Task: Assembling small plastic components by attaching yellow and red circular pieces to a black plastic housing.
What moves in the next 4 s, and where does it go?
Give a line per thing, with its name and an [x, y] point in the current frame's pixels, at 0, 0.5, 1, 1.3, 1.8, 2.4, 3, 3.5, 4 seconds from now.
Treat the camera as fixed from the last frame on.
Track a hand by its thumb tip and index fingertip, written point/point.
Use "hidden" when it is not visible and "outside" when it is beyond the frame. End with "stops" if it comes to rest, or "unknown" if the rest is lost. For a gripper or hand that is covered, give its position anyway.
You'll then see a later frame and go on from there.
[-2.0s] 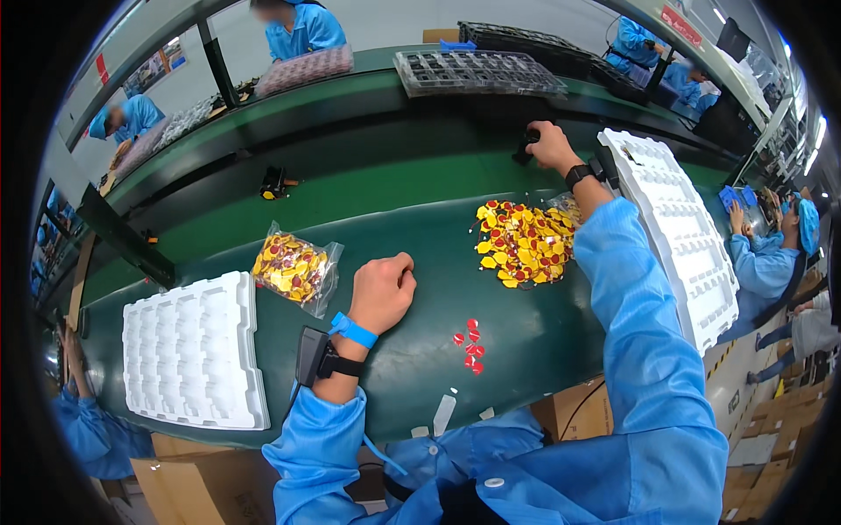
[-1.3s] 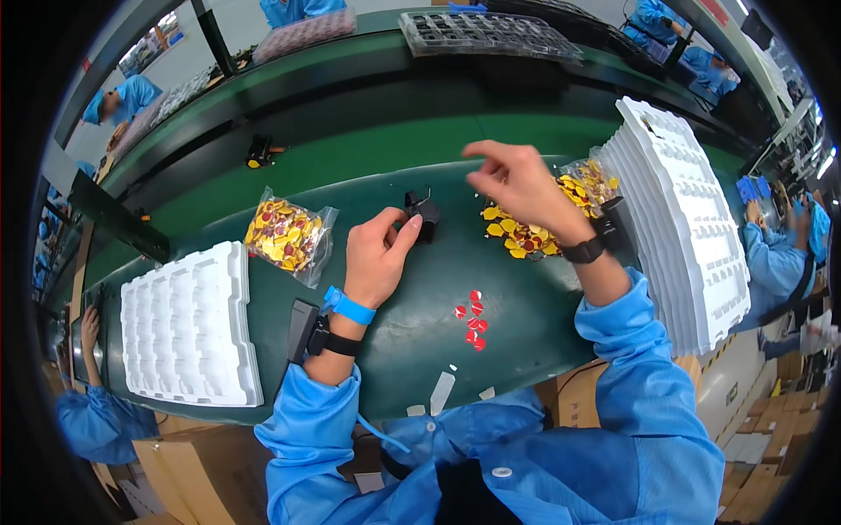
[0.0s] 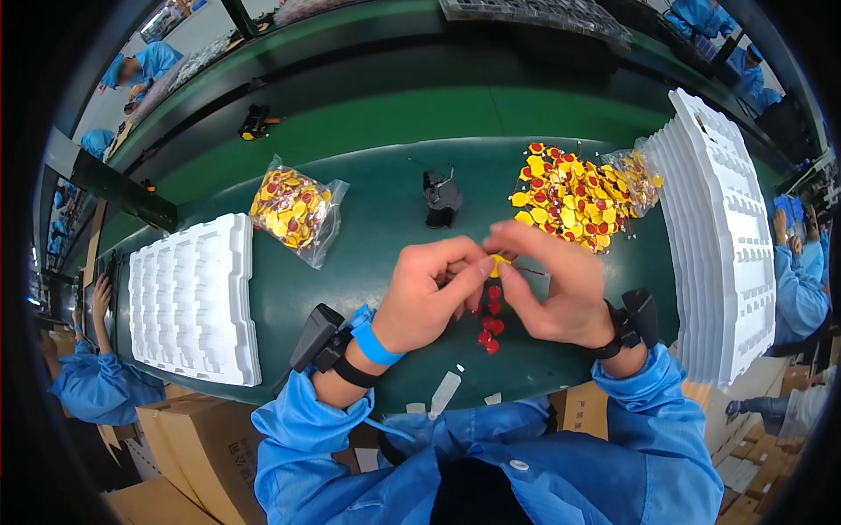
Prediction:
black plastic housing: [442, 197] [442, 197] [442, 197] [442, 197] [425, 205] [479, 241] [470, 245] [485, 237] [468, 226]
yellow disc with wires: [498, 265] [495, 248] [557, 193] [533, 199] [472, 225] [505, 238] [483, 263] hidden hidden
left hand: [487, 266]/[488, 276] [485, 269]/[493, 272] [469, 283]/[466, 282] [469, 302]/[457, 295] [433, 213]/[427, 217] [491, 271]/[488, 245] [486, 277]/[473, 263] [430, 231]/[445, 220] [403, 214]/[419, 192]
right hand: [507, 264]/[500, 236] [511, 245]/[500, 262] [575, 190]/[565, 203] [555, 195]/[546, 203] [487, 220]/[482, 223] [522, 233]/[516, 234] [498, 260]/[506, 260] [477, 264]/[484, 244] [478, 266]/[484, 248]

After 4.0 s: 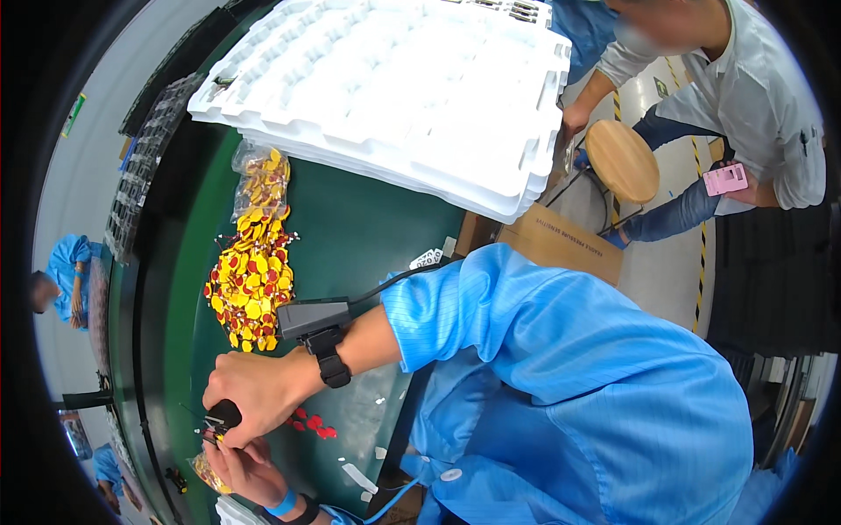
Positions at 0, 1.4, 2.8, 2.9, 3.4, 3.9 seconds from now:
black plastic housing: [221, 420] [215, 434] [227, 421] [229, 423] [234, 425] [237, 427]
small circuit board with ribbon cable: [221, 85] [221, 85] [222, 378] [231, 373] [244, 370] [247, 372]
left hand: [215, 441]/[209, 415] [215, 432]/[224, 424] [222, 414]/[227, 417] [224, 414]/[227, 420] [234, 416]/[229, 423] [233, 418]/[232, 423]
right hand: [238, 440]/[241, 413] [170, 41]/[183, 32] [225, 420]/[231, 413] [234, 413]/[240, 405] [242, 408]/[248, 399] [242, 410]/[251, 401]

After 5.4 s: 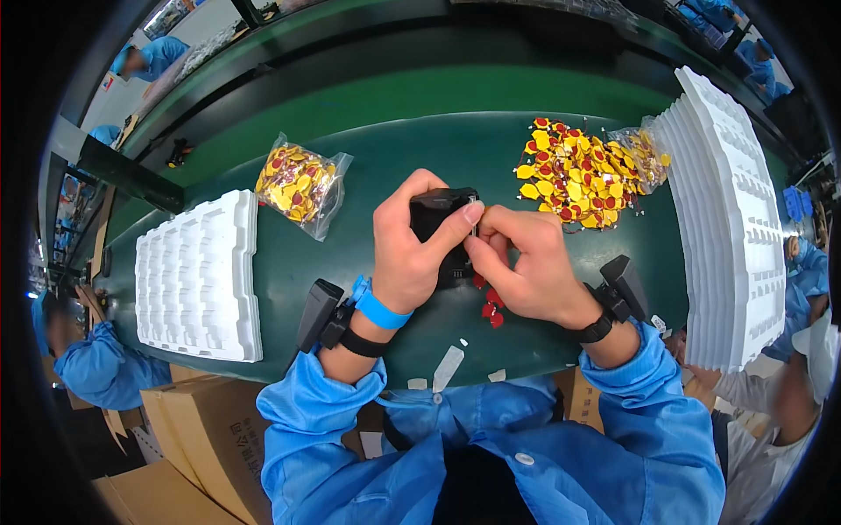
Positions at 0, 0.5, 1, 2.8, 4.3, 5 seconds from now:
black plastic housing: [444, 226] [484, 208] [531, 53] [393, 68] stops
yellow disc with wires: hidden hidden [524, 74] [404, 75] stops
small circuit board with ribbon cable: [473, 214] [497, 199] [545, 46] hidden hidden hidden
left hand: [477, 210]/[455, 210] [445, 179]/[461, 212] [446, 175]/[442, 193] [404, 141]/[398, 108] [403, 130]/[394, 103] [425, 166]/[434, 136]
right hand: [468, 243]/[490, 251] [494, 220]/[509, 238] [539, 51]/[552, 61] [441, 195]/[450, 186] [479, 172]/[485, 173] [490, 209]/[498, 213]

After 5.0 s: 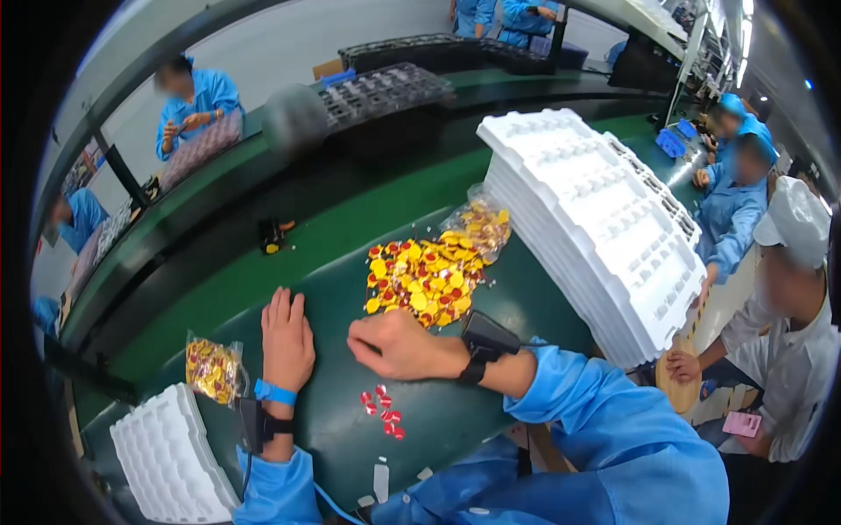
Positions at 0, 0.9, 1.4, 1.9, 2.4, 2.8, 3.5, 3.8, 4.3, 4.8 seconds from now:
left hand: [302, 323]/[298, 295] [300, 318]/[295, 293] [297, 317]/[293, 293] [295, 322]/[291, 297] [304, 317]/[299, 294] [304, 319]/[299, 295] [318, 312]/[309, 291] [318, 310]/[309, 289] [322, 309]/[318, 297] [302, 317]/[296, 295]
right hand: [354, 346]/[363, 346] [352, 337]/[361, 336] [407, 263]/[399, 250] [398, 272]/[400, 264] [405, 268]/[419, 262] [386, 302]/[379, 275] [394, 272]/[392, 257] [387, 302]/[372, 280] [405, 282]/[382, 276] [503, 287]/[502, 265]

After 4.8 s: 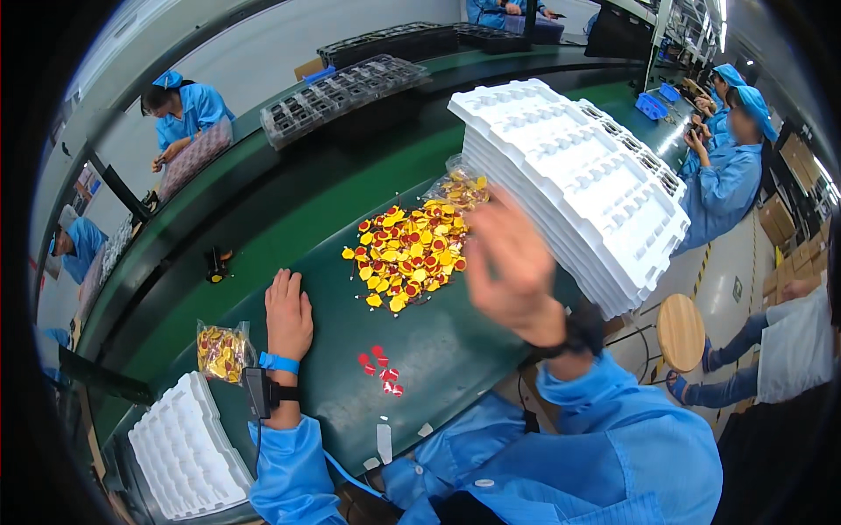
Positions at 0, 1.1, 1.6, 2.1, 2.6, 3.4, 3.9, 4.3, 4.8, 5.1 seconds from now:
white plastic tray: [578, 177] [157, 395] [166, 476] [175, 481] [172, 479] [177, 466] [176, 471] [175, 462] [178, 462] [179, 453]
left hand: [302, 296]/[295, 276] [339, 264]/[332, 257] [326, 281]/[321, 274] [322, 284]/[319, 278] [330, 256]/[326, 252] [335, 266]/[327, 254] [329, 271]/[321, 259] [331, 268]/[325, 256] [336, 261]/[326, 248] [324, 282]/[320, 275]
right hand: [479, 239]/[473, 217] [316, 472]/[281, 481] [239, 489]/[230, 496] [254, 477]/[247, 484] [226, 481]/[206, 485] [215, 473]/[201, 464] [215, 481]/[200, 471] [212, 476]/[198, 465] [219, 479]/[204, 467] [225, 476]/[205, 465]

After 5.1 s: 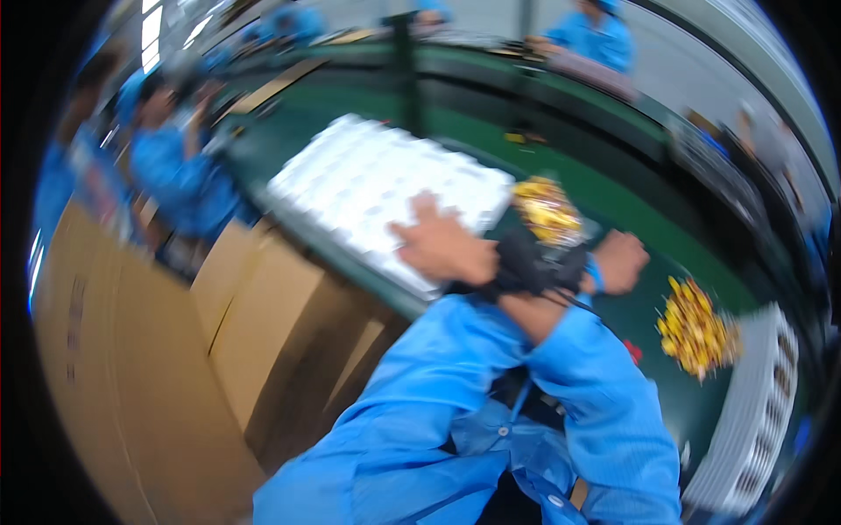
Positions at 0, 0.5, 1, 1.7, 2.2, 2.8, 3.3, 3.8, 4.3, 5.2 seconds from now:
white plastic tray: [390, 194] [429, 199] stops
left hand: [632, 272]/[633, 265] [619, 262]/[629, 248] [617, 269]/[631, 256] [635, 290]/[627, 281] [632, 294]/[636, 277] [629, 271]/[635, 256] [641, 299]/[648, 281] [625, 298]/[625, 290] [648, 333]/[649, 330] [650, 346]/[662, 339]
right hand: [403, 254]/[396, 227] [669, 296]/[680, 279] [722, 315]/[722, 312] [664, 303]/[659, 304] [672, 294]/[649, 305] [677, 292]/[650, 306] [667, 295]/[637, 304] [670, 319]/[651, 326] [613, 364]/[626, 351] [637, 356]/[637, 358]

